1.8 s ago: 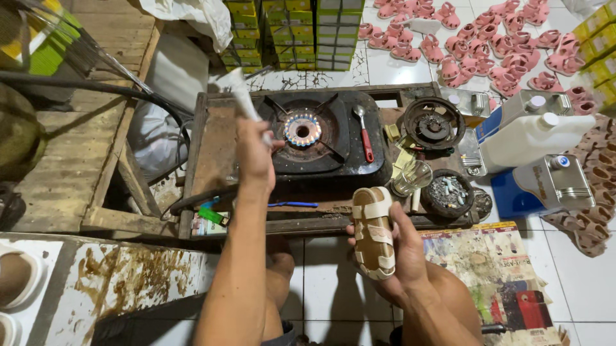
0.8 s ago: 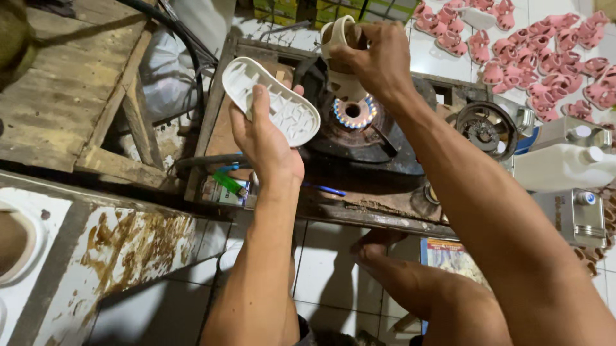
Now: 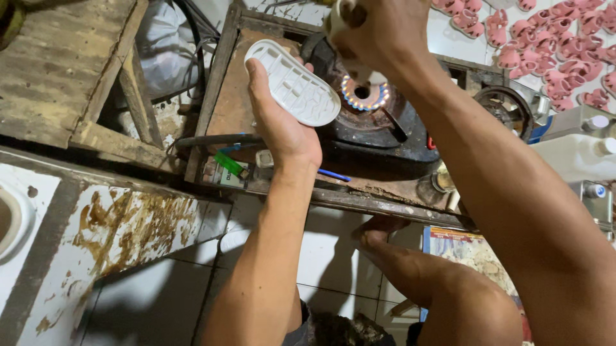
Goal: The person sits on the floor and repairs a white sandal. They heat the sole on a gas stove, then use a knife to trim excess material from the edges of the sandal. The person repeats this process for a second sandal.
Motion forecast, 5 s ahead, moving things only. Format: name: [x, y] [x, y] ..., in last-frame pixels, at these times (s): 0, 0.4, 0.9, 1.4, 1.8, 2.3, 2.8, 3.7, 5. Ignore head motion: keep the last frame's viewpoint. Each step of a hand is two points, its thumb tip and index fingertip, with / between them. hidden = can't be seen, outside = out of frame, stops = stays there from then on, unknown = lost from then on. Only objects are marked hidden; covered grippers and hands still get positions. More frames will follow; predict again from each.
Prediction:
white rubber sole: [293, 84] [310, 92] [367, 295] outside outside outside outside outside outside
cream sandal upper on a wooden last: [350, 37] [411, 110] [477, 337] outside outside outside outside outside [422, 265]
left hand: [250, 71]/[271, 53] [256, 65]/[298, 49] [317, 265]/[368, 238] outside/[385, 330] outside/[378, 337] outside outside outside [325, 335]/[346, 283]
right hand: [338, 34]/[353, 9] [423, 81]/[417, 84] [529, 328]/[465, 289] outside outside outside outside outside [445, 254]/[425, 232]

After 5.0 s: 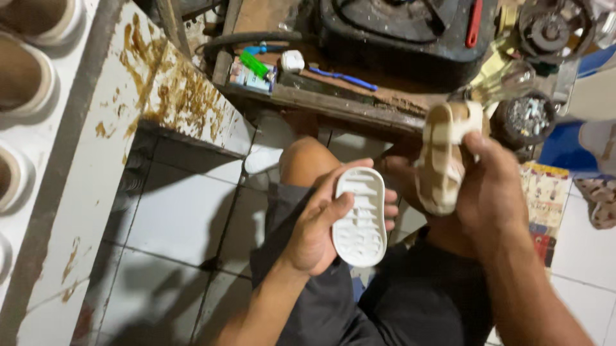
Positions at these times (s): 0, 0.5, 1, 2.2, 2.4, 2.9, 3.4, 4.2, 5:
white rubber sole: [359, 216] [370, 216] [373, 213] [382, 257] [382, 258] [371, 293] [363, 292] [361, 295] [375, 328]
cream sandal upper on a wooden last: [447, 157] [435, 66] outside [408, 285] [406, 290] [389, 340] [382, 336] [379, 325] outside
left hand: [346, 195]/[368, 164] [363, 202]/[386, 173] [366, 198]/[391, 169] [361, 265]/[383, 222] [364, 266]/[384, 225] [336, 316]/[369, 274] [329, 312]/[364, 277] [330, 311]/[366, 279] [335, 303]/[349, 263]

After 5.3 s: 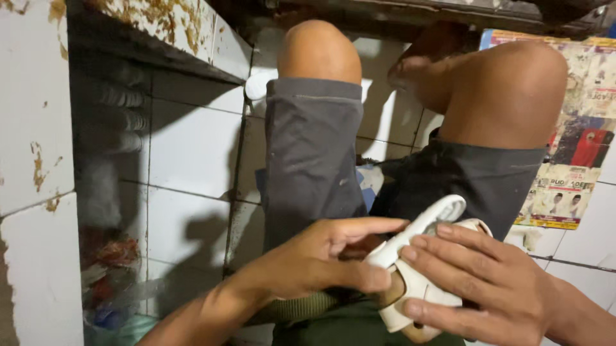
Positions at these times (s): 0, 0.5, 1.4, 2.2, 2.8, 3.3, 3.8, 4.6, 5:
white rubber sole: [418, 232] [442, 239] [394, 234] [396, 245] [392, 236] [415, 182] [452, 104] [445, 95] [441, 193]
cream sandal upper on a wooden last: [428, 286] [453, 284] [398, 282] [398, 286] [392, 271] [396, 219] [448, 77] [455, 75] [427, 140]
left hand: [376, 277]/[400, 231] [392, 294]/[420, 231] [372, 242]/[392, 234] [366, 249]/[396, 242] [389, 275]/[395, 236] [423, 204]/[402, 126] [436, 126]/[460, 43] [479, 109]/[487, 51] [448, 216]/[487, 168]
right hand: [420, 317]/[408, 297] [472, 308]/[468, 309] [412, 283]/[423, 238] [401, 289]/[423, 245] [402, 282]/[380, 219] [410, 266]/[388, 196] [476, 127]/[548, 76] [488, 116]/[504, 73] [473, 176]/[414, 188]

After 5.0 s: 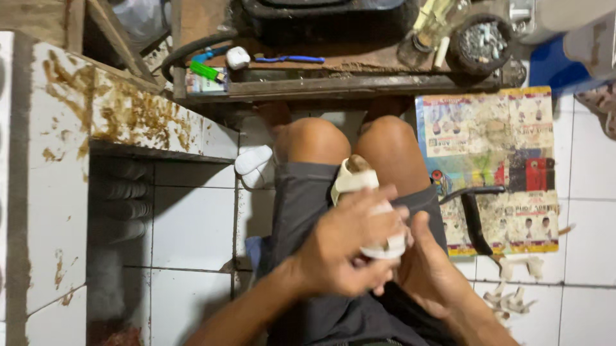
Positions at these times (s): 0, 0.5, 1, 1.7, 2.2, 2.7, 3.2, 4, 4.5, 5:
white rubber sole: [383, 245] [379, 240] [392, 263] [396, 270] [402, 267] [401, 237] [396, 255] [394, 244] [394, 238] [396, 243]
cream sandal upper on a wooden last: [364, 204] [354, 258] [370, 280] [372, 284] [378, 286] [384, 261] [399, 303] [373, 247] [371, 241] [370, 242]
black cobbler's hammer: [470, 202] [470, 202] [470, 202] [470, 202] [470, 202] [470, 202] [472, 196] [473, 231] [478, 256] [483, 287]
left hand: [396, 264]/[408, 221] [331, 237]/[354, 198] [372, 283]/[374, 240] [376, 285]/[378, 244] [389, 290]/[387, 247] [406, 275]/[387, 224] [437, 335]/[387, 274] [373, 234]/[380, 210] [368, 225]/[383, 205] [355, 216]/[375, 200]
right hand: [418, 224]/[375, 241] [395, 280]/[399, 220] [402, 272]/[395, 241] [416, 268]/[401, 242] [409, 280]/[405, 248] [417, 274]/[413, 238] [463, 216]/[470, 185] [425, 237]/[410, 218] [430, 270]/[412, 251] [432, 294]/[412, 277]

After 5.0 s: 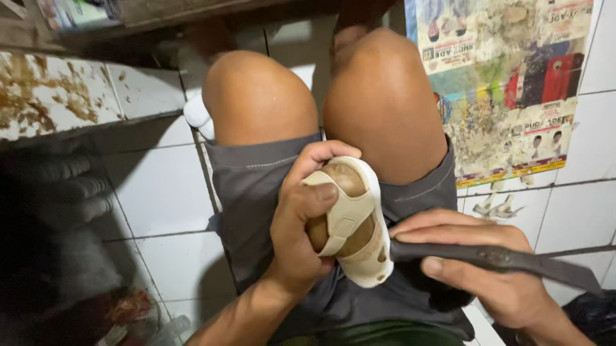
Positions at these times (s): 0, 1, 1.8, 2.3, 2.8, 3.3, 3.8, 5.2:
white rubber sole: [381, 219] [455, 294] [391, 224] [394, 242] [396, 225] [394, 218] [384, 205] [390, 205]
cream sandal upper on a wooden last: [346, 221] [396, 298] [374, 243] [358, 247] [360, 234] [355, 223] stops
black cobbler's hammer: [496, 259] [558, 246] [501, 185] [516, 207] [518, 272] [510, 266] [503, 262] [509, 239]
left hand: [321, 192]/[349, 157] [381, 277]/[404, 239] [398, 267]/[381, 222] [362, 212]/[377, 206] [359, 193]/[374, 194] [340, 172]/[363, 182] [347, 185]/[359, 179] [355, 194]/[364, 182]
right hand: [428, 264]/[404, 240] [536, 248]/[467, 225] [449, 231]/[409, 216] [443, 239]/[412, 213] [438, 272]/[416, 241] [443, 270]/[416, 242] [430, 261]/[408, 232] [445, 234]/[423, 209]

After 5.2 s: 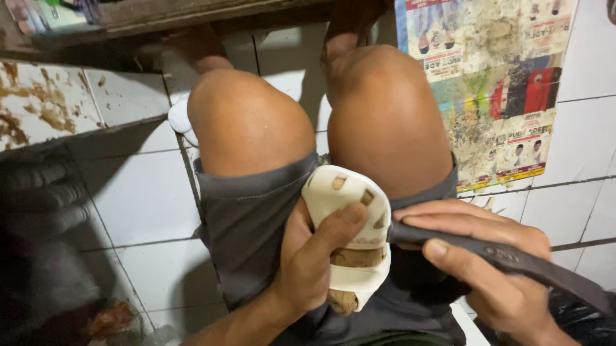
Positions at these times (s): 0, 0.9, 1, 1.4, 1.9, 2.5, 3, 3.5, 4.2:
white rubber sole: [387, 223] [390, 214] [390, 216] [393, 218] [344, 222] [347, 184] [346, 165] stops
cream sandal upper on a wooden last: [348, 238] [359, 241] [360, 237] [373, 236] [337, 285] [306, 197] [308, 177] stops
black cobbler's hammer: [502, 257] [513, 201] [513, 213] [503, 179] [494, 197] [480, 227] [464, 229] [464, 224] [463, 221]
left hand: [353, 212]/[359, 199] [383, 241]/[366, 208] [391, 243]/[373, 217] [406, 258]/[379, 222] [252, 265]/[284, 210] [342, 243]/[249, 137] [334, 198]/[290, 128] [331, 196]/[295, 135] [330, 196]/[297, 135]
right hand: [440, 250]/[417, 223] [464, 217]/[425, 204] [456, 226]/[426, 210] [448, 207]/[409, 201] [478, 201]/[429, 195] [448, 223]/[410, 197] [415, 217]/[395, 202] [425, 215]/[400, 202] [423, 214]/[402, 202]

